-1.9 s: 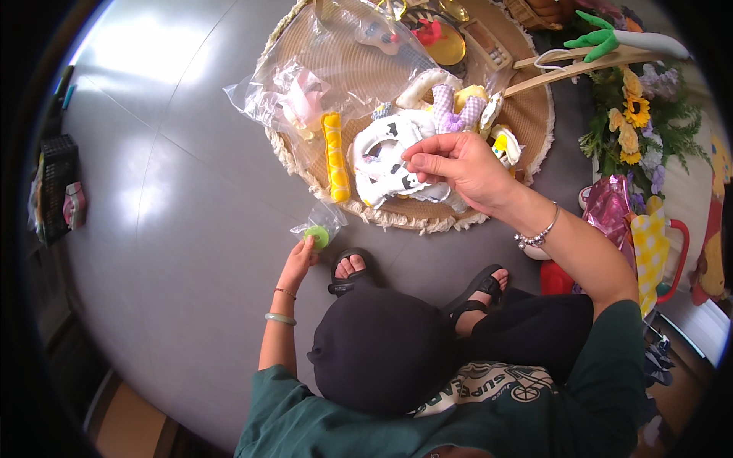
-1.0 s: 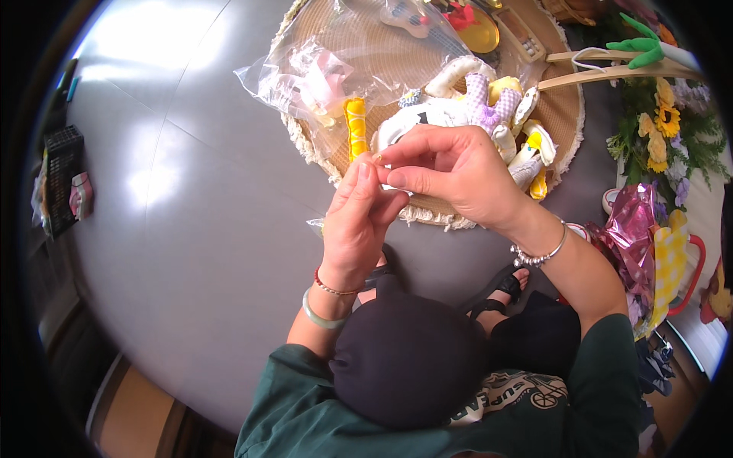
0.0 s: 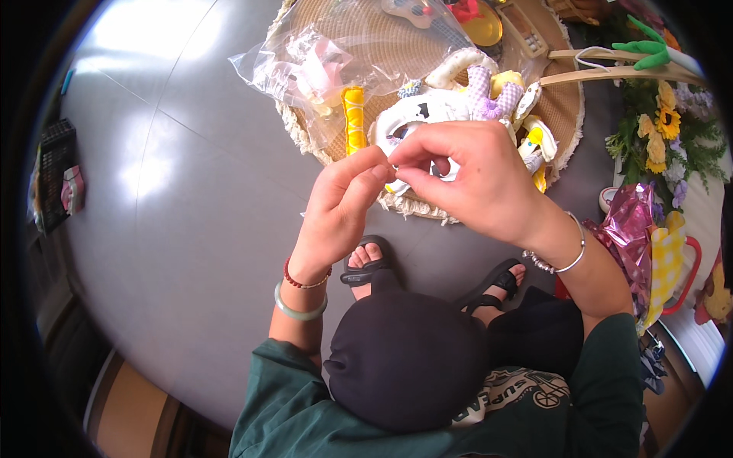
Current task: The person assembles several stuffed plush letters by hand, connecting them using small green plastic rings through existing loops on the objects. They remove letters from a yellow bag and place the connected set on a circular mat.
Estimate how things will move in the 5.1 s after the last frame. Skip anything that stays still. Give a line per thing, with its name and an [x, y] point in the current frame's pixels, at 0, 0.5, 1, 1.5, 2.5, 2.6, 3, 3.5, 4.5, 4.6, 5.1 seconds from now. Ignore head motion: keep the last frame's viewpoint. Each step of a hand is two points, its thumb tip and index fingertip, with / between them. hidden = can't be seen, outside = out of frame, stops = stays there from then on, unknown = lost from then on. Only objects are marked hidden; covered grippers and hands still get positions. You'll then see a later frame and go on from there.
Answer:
yellow plush letter I with white stripes: [355, 124] [355, 124] [355, 124] [355, 124] [355, 124] [355, 124] [358, 134] [362, 155] [365, 171] stops
tiny gold metal pin: [393, 167] [389, 170] [391, 167] [392, 175] [376, 153] [380, 143] hidden hidden hidden hidden hidden
left hand: [381, 166]/[389, 180] [379, 173]/[393, 185] [384, 172]/[393, 184] [387, 180]/[394, 189] [372, 158]/[382, 173] [371, 147]/[383, 163] [372, 108]/[345, 107] [368, 118]/[372, 113] [370, 129]/[377, 121] [374, 128]/[381, 120] [375, 134]/[381, 121]
right hand: [412, 172]/[406, 166] [410, 174]/[404, 163] [408, 168]/[413, 158] [408, 175]/[412, 164] [403, 163]/[392, 148] [401, 144]/[401, 134] [378, 92]/[380, 89] [379, 105]/[382, 104] [388, 114]/[394, 110] [388, 115]/[394, 112] [383, 120]/[389, 114]

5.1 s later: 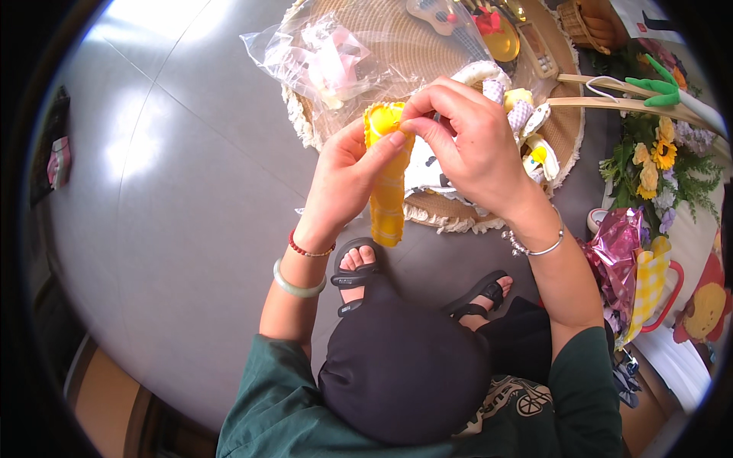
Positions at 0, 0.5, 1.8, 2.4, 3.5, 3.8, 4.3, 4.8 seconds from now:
yellow plush letter I with white stripes: [388, 175] [405, 186] [409, 205] [414, 208] [408, 207] [347, 157] [274, 155] [274, 155]
left hand: [400, 136]/[405, 124] [380, 133]/[400, 130] [383, 139]/[404, 138] [386, 133]/[410, 123] [380, 133]/[406, 125] [305, 115]/[318, 130] [245, 154]/[242, 155] [326, 223]/[308, 199]
right hand: [414, 123]/[421, 119] [414, 122]/[416, 117] [413, 128]/[405, 119] [417, 132]/[405, 121] [412, 135]/[400, 121] [458, 83]/[450, 74] [450, 149]/[470, 121] [418, 173]/[416, 149]

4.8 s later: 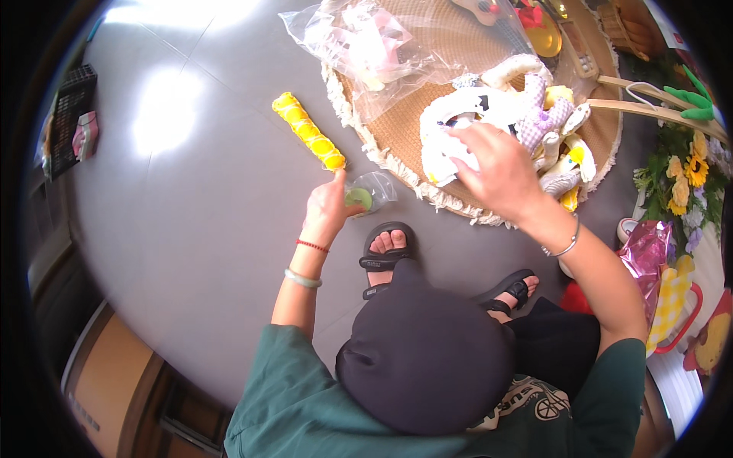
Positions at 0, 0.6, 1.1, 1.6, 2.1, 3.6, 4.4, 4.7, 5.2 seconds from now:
small clear bag with green rings: [364, 196] [407, 182] [425, 182] [430, 184] [434, 194] [440, 206] [438, 235] [443, 231] [446, 214]
left hand: [359, 204]/[343, 179] [390, 198]/[397, 191] [402, 196]/[404, 186] [421, 200]/[406, 170] [433, 206]/[436, 197] [431, 219]/[436, 214] [434, 246]/[446, 235] [439, 241]/[447, 238] [432, 217]/[446, 219]
right hand: [459, 160]/[458, 135] [423, 172]/[424, 142] [447, 171]/[435, 165] [450, 183]/[433, 179] [450, 187]/[443, 180] [458, 202]/[446, 190] [453, 228]/[447, 227] [456, 229]/[453, 228] [457, 220]/[460, 209]

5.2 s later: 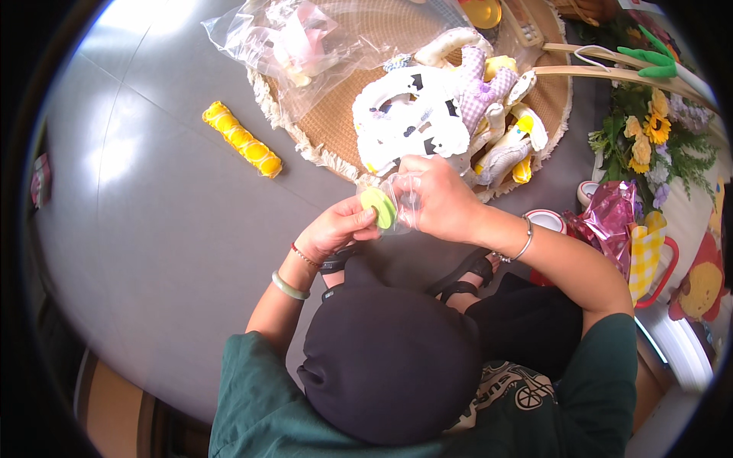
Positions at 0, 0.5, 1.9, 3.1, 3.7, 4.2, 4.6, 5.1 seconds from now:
small clear bag with green rings: [385, 206] [370, 193] [329, 174] stops
white plush letter O with black patches: [405, 116] [405, 116] [405, 116] [405, 116] [405, 116] [414, 103] [413, 133] [474, 127]
tiny gold metal pin: hidden hidden [458, 157] [453, 139] [470, 112] [486, 86] [500, 65] [545, 62]
left hand: [373, 211]/[390, 210] [346, 193]/[367, 196] [445, 154]/[465, 149] [442, 142]/[461, 145] [482, 167]/[455, 142] [435, 143]/[425, 125] [325, 76]/[363, 86] [398, 41]/[419, 60]
right hand: [401, 210]/[401, 198] [423, 176]/[424, 170] [470, 169]/[460, 151] [470, 149]/[461, 135] [502, 91]/[505, 89] [491, 93]/[487, 91] [511, 67]/[505, 68] [557, 71]/[543, 61]

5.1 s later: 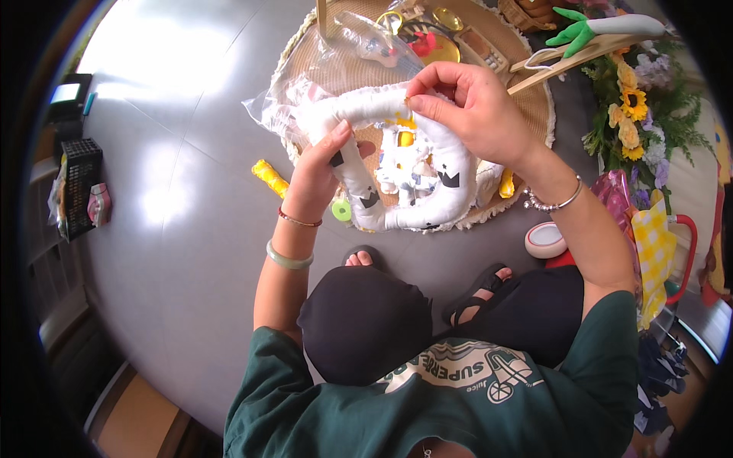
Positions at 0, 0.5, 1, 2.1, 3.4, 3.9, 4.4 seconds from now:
white plush letter O with black patches: [392, 155] [416, 156] [420, 162] [413, 192] [400, 199] [398, 200] [393, 201]
tiny gold metal pin: [407, 102] [431, 98] hidden [438, 145] [395, 143] stops
left hand: [334, 122]/[357, 124] [390, 126]/[399, 120] [373, 117]/[391, 118] [378, 144]/[410, 149] [383, 152]/[416, 141] [390, 154]/[420, 130] [386, 158]/[423, 136]
right hand: [412, 104]/[409, 101] [443, 99]/[440, 96] [472, 103]/[467, 92] [459, 144]/[453, 135] [416, 149]/[408, 134] [421, 151]/[407, 140] [424, 152]/[406, 139]

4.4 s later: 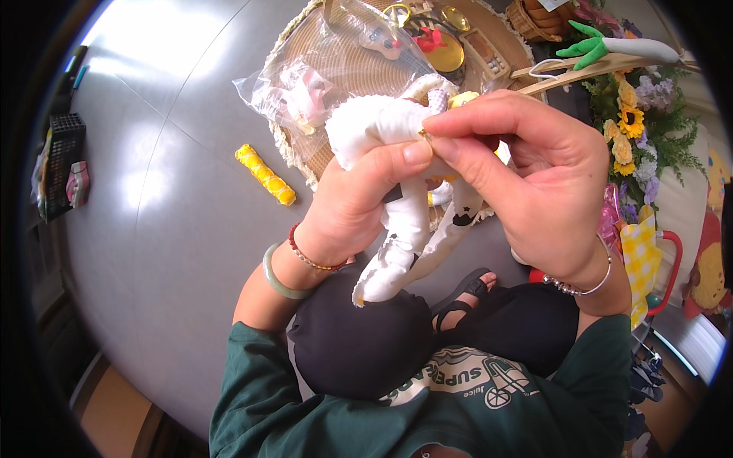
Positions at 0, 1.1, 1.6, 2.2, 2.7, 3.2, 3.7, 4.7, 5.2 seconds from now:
white plush letter O with black patches: [407, 195] [344, 158] [268, 183] stops
white plush letter with blue and yellow print: [434, 193] [434, 193] [407, 190] [411, 160] stops
left hand: [414, 143]/[452, 125] [293, 135]/[305, 128] [231, 173]/[213, 181] [346, 224]/[320, 188] [332, 200]/[324, 208] [328, 198]/[334, 207] stops
right hand: [454, 142]/[438, 124] [426, 116]/[424, 95] [430, 193]/[433, 177] [424, 153]/[421, 134] [355, 196]/[352, 198] [344, 206]/[345, 207] [345, 202]/[347, 206] [338, 199]/[338, 199] [335, 196]/[336, 198]

